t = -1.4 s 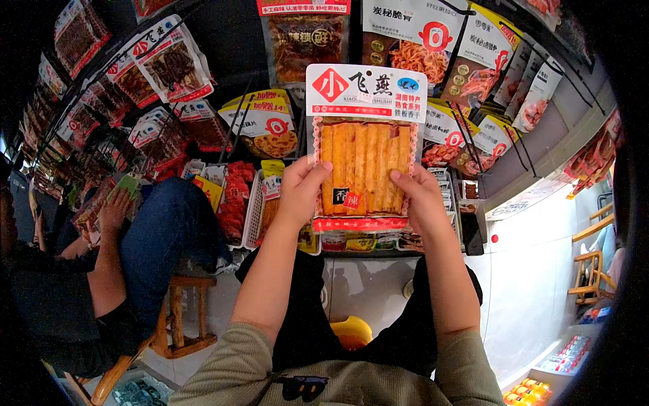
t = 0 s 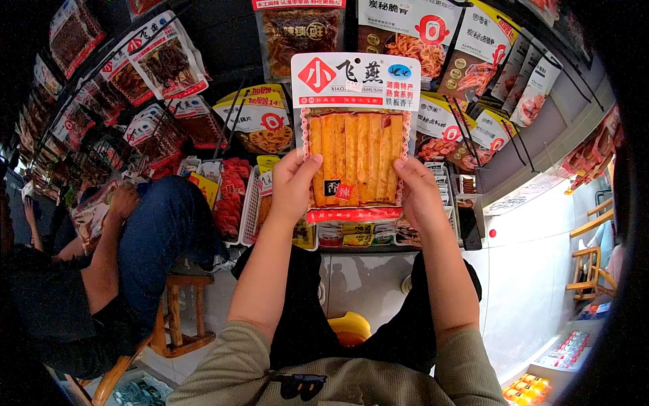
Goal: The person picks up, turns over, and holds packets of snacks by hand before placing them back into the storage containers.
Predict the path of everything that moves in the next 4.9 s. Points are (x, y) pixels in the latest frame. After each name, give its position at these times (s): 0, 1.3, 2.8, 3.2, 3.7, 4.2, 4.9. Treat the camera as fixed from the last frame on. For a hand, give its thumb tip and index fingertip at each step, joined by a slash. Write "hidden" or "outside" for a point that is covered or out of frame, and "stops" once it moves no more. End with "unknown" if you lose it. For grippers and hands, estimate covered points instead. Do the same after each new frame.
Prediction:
orange tofu strip packet with white and red label: (355, 139) (354, 138) (359, 139) (385, 123) (320, 105) (289, 123) (326, 125)
left hand: (317, 154)/(325, 149) (315, 155)/(324, 147) (314, 167)/(312, 157) (350, 185)/(343, 157) (362, 188)/(328, 138) (267, 163)/(291, 138) (274, 162)/(291, 147)
right hand: (399, 160)/(387, 154) (397, 162)/(385, 157) (397, 168)/(389, 150) (417, 162)/(408, 142) (344, 192)/(345, 151) (336, 191)/(325, 175) (398, 148)/(392, 136)

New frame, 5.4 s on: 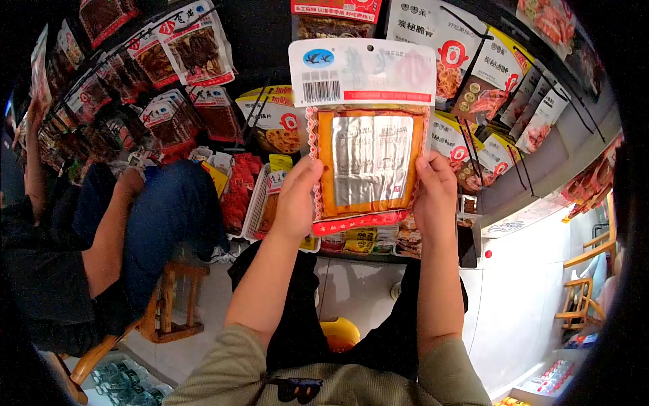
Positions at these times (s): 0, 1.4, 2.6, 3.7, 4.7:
left hand: (314, 162)/(332, 154) (310, 164)/(325, 152) (299, 182)/(325, 159) (299, 179)/(329, 161) (312, 164)/(329, 162)
right hand: (422, 161)/(416, 156) (420, 166)/(410, 167) (424, 193)/(411, 186) (425, 195)/(411, 190) (419, 182)/(415, 180)

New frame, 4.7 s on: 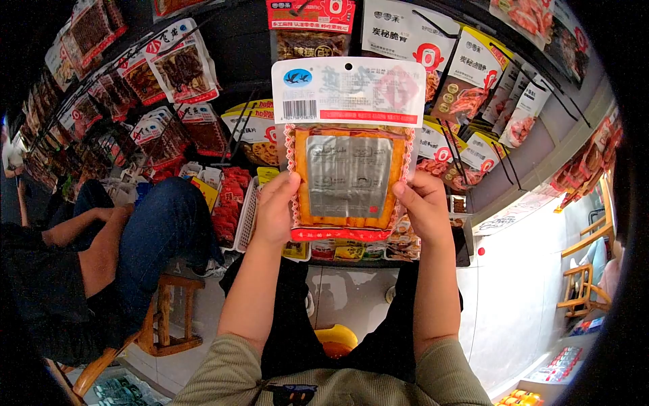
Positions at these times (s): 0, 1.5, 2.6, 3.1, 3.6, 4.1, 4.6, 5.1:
orange tofu strip packet with white and red label: (347, 149) (372, 141) (284, 143) (184, 135) (164, 129) (168, 127) (176, 120) (213, 59)
left hand: (291, 175)/(308, 172) (351, 197)/(349, 168) (282, 170)/(289, 154) (178, 151)/(180, 135) (161, 142)/(166, 123) (161, 137)/(167, 122) (166, 154)/(160, 148) (193, 83)/(188, 78)
right hand: (395, 185)/(391, 184) (389, 179)/(392, 173) (335, 189)/(338, 157) (248, 167)/(251, 123) (224, 154)/(223, 111) (224, 156)/(226, 111) (226, 170)/(230, 124) (236, 79)/(246, 62)

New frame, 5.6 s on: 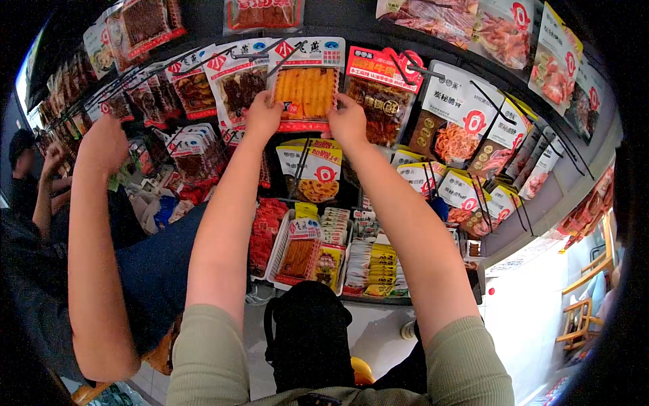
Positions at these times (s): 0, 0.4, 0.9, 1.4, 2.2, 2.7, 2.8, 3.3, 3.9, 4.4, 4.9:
orange tofu strip packet with white and red label: (299, 251) (299, 251) (299, 251) (299, 251) (304, 245) (317, 245) (328, 250) (394, 282) (442, 296) (462, 227) (437, 220)
left hand: (282, 103)/(269, 94) (275, 123)/(259, 110) (311, 212)/(315, 214) (309, 263)/(301, 264) (309, 268)/(302, 268) (327, 264)/(327, 262) (330, 255)/(330, 253) outside/(387, 320) outside/(478, 296) (433, 227)/(434, 221) (410, 227)/(410, 222)
right hand: (330, 110)/(337, 95) (332, 131)/(342, 117) (431, 227)/(422, 228) (360, 273)/(356, 275) (317, 256)/(317, 258) (324, 253)/(326, 254) (336, 252)/(337, 254) (409, 283)/(405, 283) (460, 301)/(451, 298) (484, 240)/(473, 232) (447, 241)/(446, 230)

